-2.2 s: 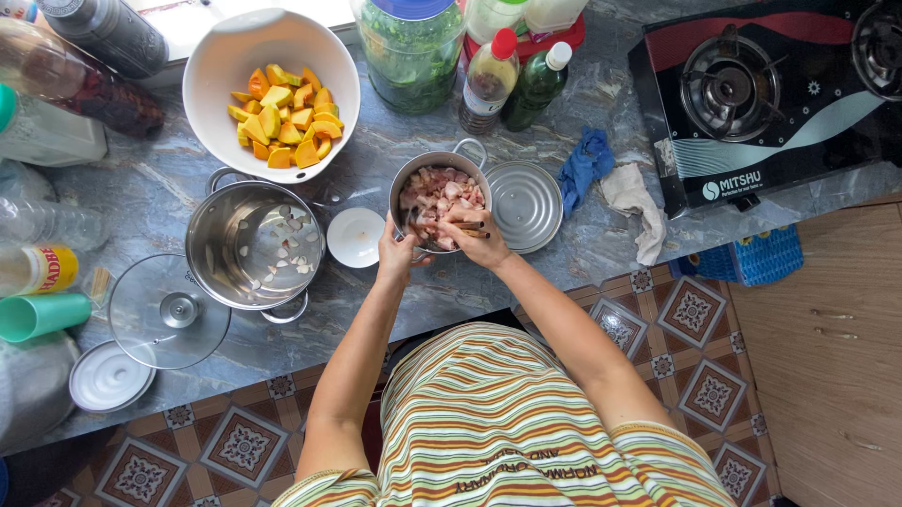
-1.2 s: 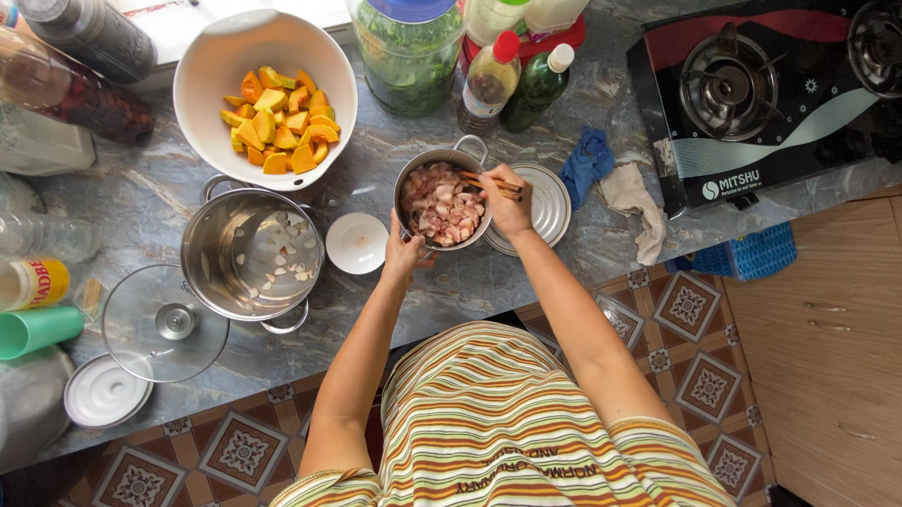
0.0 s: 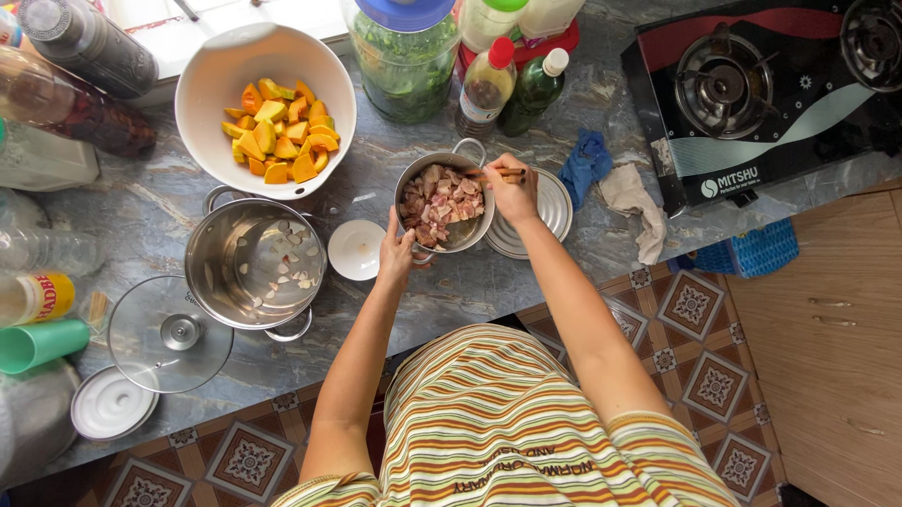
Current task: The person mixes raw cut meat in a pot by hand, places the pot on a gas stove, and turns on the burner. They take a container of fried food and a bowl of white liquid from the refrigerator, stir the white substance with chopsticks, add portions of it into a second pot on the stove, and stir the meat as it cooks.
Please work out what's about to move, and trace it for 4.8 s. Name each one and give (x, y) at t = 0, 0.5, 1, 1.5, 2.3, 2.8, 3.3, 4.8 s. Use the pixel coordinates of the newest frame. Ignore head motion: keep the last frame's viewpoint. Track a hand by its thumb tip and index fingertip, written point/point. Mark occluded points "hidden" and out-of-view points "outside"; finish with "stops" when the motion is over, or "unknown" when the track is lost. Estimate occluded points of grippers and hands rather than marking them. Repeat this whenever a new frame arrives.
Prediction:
wooden chopsticks: (496, 173) (470, 234) (466, 213) (494, 180) (470, 210) (497, 192) (462, 230) (489, 196)
right hand: (482, 164)/(484, 170) (463, 238)/(464, 237) (454, 212)/(453, 214) (488, 172)/(488, 177) (458, 208)/(458, 213) (488, 189)/(498, 194) (444, 221)/(444, 219) (480, 192)/(480, 197)

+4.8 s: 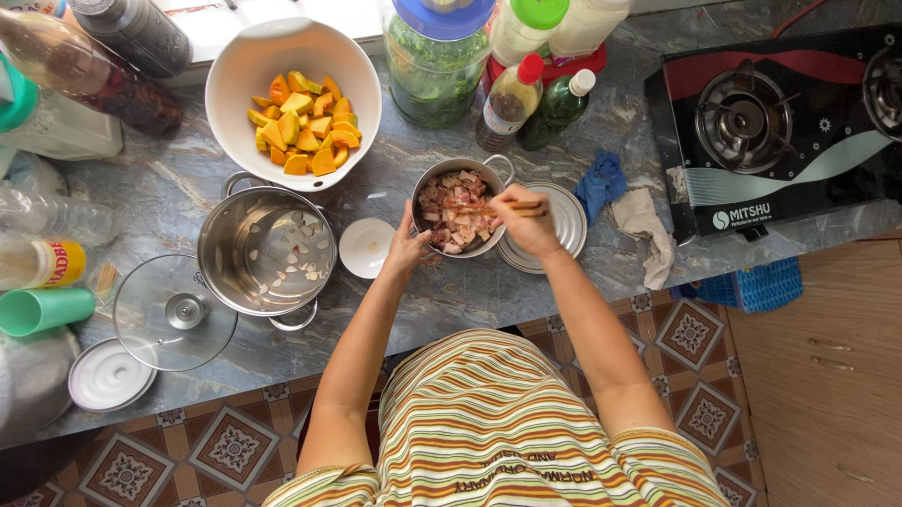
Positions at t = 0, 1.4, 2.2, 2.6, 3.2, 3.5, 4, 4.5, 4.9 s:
wooden chopsticks: (500, 207) (512, 216) (476, 237) (490, 236) (492, 226) (483, 226) (499, 201) (486, 252) (517, 203)
right hand: (492, 202)/(492, 207) (502, 200)/(505, 209) (466, 239)/(464, 238) (477, 236)/(477, 230) (481, 233)/(478, 233) (469, 224)/(467, 222) (489, 198)/(488, 196) (476, 255)/(475, 251) (510, 200)/(508, 202)

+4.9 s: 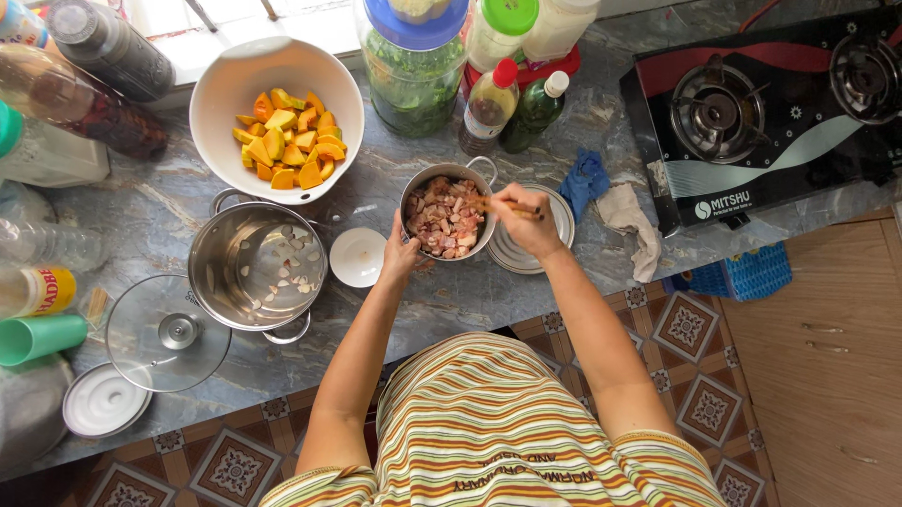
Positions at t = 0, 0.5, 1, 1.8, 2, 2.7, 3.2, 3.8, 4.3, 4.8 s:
wooden chopsticks: (505, 206) (477, 235) (484, 218) (489, 222) (474, 236) (477, 225) (457, 257) (478, 187) (475, 233) (474, 240)
right hand: (498, 203)/(496, 205) (472, 243)/(470, 241) (473, 219)/(472, 217) (476, 227)/(477, 230) (464, 242)/(466, 239) (469, 229)/(466, 228) (447, 261)/(447, 257) (466, 182)/(465, 185) (471, 238)/(470, 237) (466, 238)/(468, 227)

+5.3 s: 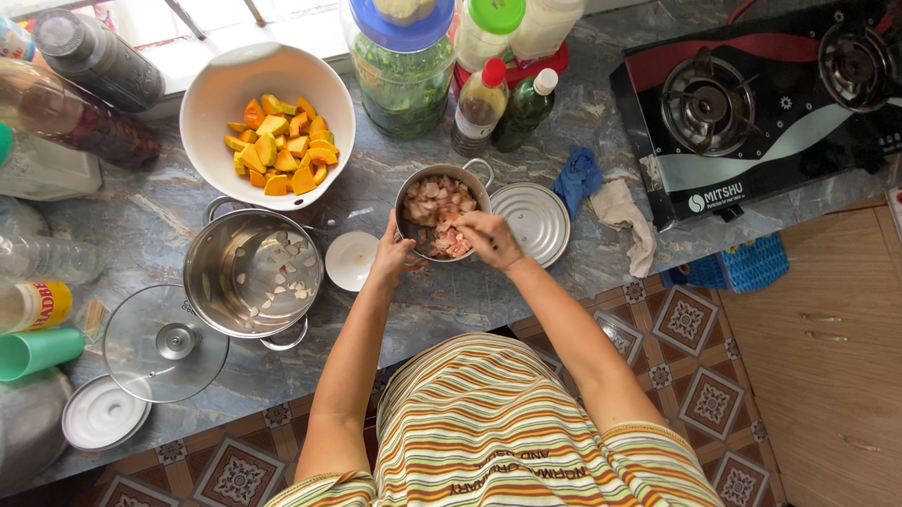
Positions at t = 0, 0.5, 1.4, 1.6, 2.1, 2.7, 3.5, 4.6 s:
small aluminium pot of meat: (443, 211) (441, 212) (553, 230) (614, 233) (722, 170) (729, 86) (750, 83) (750, 84)
wooden chopsticks: (472, 231) (475, 231) (594, 245) (649, 268) (778, 232) (763, 146) (758, 127) (746, 130)
ridged aluminium pot lid: (528, 225) (528, 225) (528, 225) (528, 225) (528, 225) (528, 225) (528, 225) (572, 112)
left hand: (411, 245)/(394, 209) (417, 246)/(401, 211) (480, 247)/(478, 207) (522, 244)/(523, 202) (595, 176)/(603, 143) (607, 110)/(608, 80) (590, 91)/(578, 65) (521, 180)/(518, 179)
right hand: (460, 227)/(460, 227) (463, 227)/(459, 225) (578, 241)/(575, 236) (631, 266)/(627, 260) (789, 228)/(775, 218) (771, 141)/(759, 136) (760, 126)/(753, 123) (752, 122)/(745, 119)

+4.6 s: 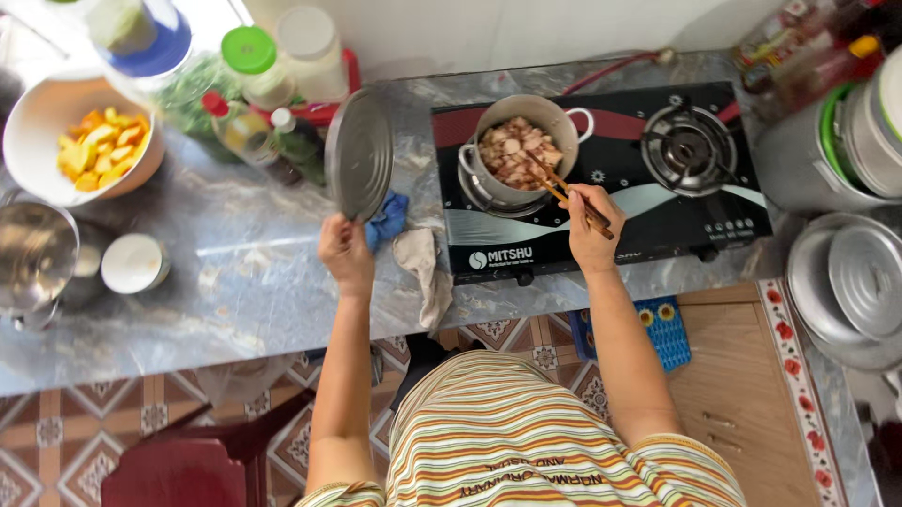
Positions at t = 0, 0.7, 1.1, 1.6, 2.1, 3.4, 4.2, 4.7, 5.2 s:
wooden chopsticks: (571, 199) (634, 222) (598, 205) (472, 206) (457, 218) (478, 175) (190, 242) (142, 227) (88, 223)
ridged aluminium pot lid: (359, 155) (520, 147) (523, 143) (526, 140) (526, 140) (526, 140) (526, 140) hidden hidden
left hand: (356, 217)/(351, 216) (483, 200)/(500, 178) (485, 196)/(498, 172) (471, 211)/(478, 215) (463, 238)/(465, 231) (489, 182)/(497, 181) (251, 231)/(262, 223) (260, 304)/(260, 294) (187, 450)/(182, 439)
right hand: (574, 192)/(572, 188) (645, 234)/(639, 225) (605, 219)/(600, 208) (519, 273)/(518, 255) (506, 276)/(526, 270) (508, 280)/(520, 269) (263, 249)/(255, 238) (202, 202)/(203, 198) (181, 430)/(190, 429)

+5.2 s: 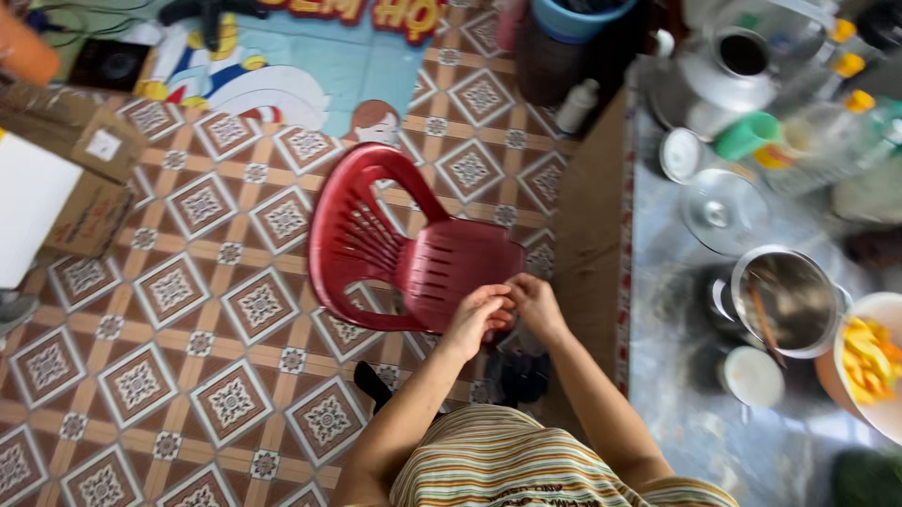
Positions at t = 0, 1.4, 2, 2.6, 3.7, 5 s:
left hand: (498, 299)/(505, 291) (166, 63)/(177, 59) outside outside outside (249, 187)/(251, 197)
right hand: (510, 286)/(506, 290) (170, 52)/(168, 49) outside outside outside (214, 133)/(221, 138)

